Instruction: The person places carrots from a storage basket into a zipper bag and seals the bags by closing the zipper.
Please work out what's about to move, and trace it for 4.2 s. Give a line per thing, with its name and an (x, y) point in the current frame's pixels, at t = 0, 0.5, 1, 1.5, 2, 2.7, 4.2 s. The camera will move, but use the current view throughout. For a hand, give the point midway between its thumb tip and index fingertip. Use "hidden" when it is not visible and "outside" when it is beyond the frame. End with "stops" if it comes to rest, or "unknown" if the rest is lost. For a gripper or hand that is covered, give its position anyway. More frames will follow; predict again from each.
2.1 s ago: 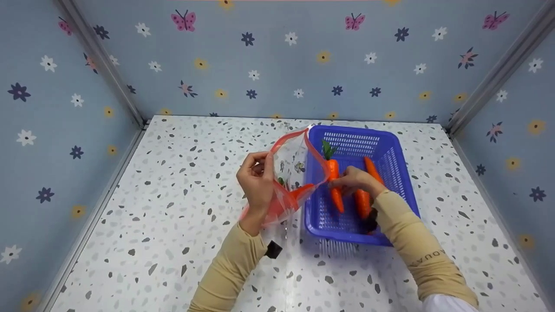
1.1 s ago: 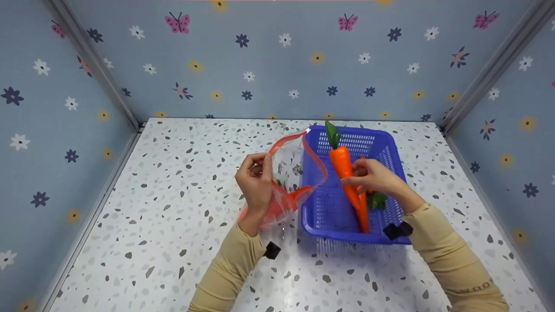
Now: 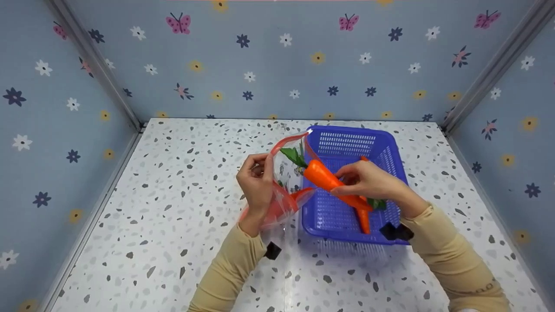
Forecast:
orange carrot with green leaves: (328, 180) (323, 175) (309, 168) (297, 168) (289, 167) hidden hidden
orange carrot with green leaves: (364, 159) (364, 159) (364, 159) (364, 159) (364, 159) hidden (371, 177)
right hand: (326, 185) (320, 177) (309, 166) (296, 162) (288, 153) (309, 134) (361, 158)

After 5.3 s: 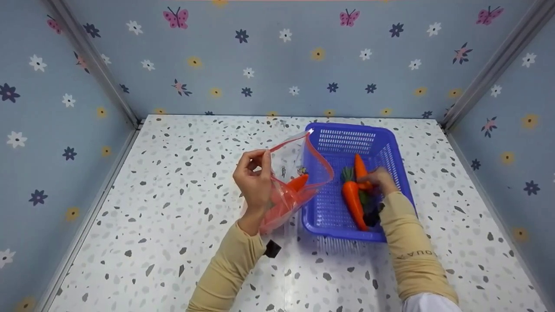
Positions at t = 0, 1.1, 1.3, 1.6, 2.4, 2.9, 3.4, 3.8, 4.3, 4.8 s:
orange carrot with green leaves: (362, 172) (362, 166) (359, 161) (356, 159) (345, 169) (327, 176) (315, 172) (304, 167) (294, 165) hidden
right hand: (355, 177) (359, 166) (357, 161) (354, 160) (345, 171) (327, 177) (316, 171) (306, 162) (296, 151) (298, 144)

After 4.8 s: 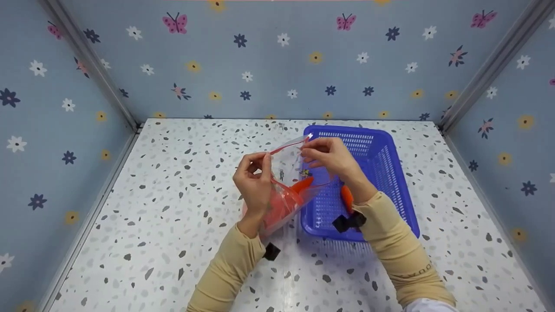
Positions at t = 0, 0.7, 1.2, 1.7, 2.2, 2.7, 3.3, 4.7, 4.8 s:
orange carrot with green leaves: (347, 200) (347, 200) (347, 200) (347, 200) (350, 203) (352, 202) (348, 201) (352, 174) (352, 175)
right hand: (296, 147) (323, 136) (334, 151) (344, 165) (344, 188) (345, 194) (344, 199) (346, 169) (346, 168)

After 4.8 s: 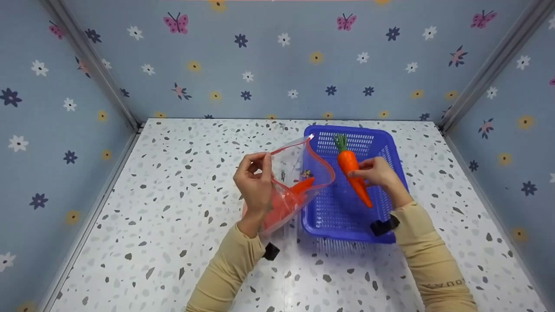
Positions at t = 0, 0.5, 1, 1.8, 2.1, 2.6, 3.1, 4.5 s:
orange carrot with green leaves: (353, 173) (356, 175) (351, 178) (328, 178) (319, 178) (308, 173) (299, 185) (293, 174)
right hand: (346, 168) (348, 169) (343, 175) (322, 177) (317, 177) (305, 171) (295, 164) (309, 149)

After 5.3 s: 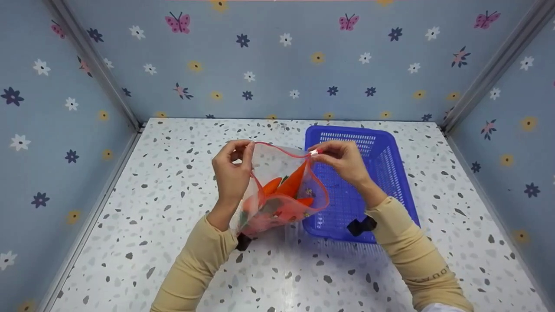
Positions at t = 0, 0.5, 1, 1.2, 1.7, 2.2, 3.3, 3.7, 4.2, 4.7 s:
clear zipper bag with red zip: (282, 189) (272, 187) (277, 188) (275, 188) (269, 191) (271, 190) (275, 191) (272, 187) (273, 183) (271, 183)
left hand: (248, 141) (243, 141) (267, 147) (283, 149) (304, 145) (303, 140) (287, 147) (268, 155) (237, 157) (210, 158)
right hand: (307, 151) (307, 147) (305, 145) (304, 144) (303, 144) (305, 142) (306, 134) (308, 130) (318, 128) (320, 130)

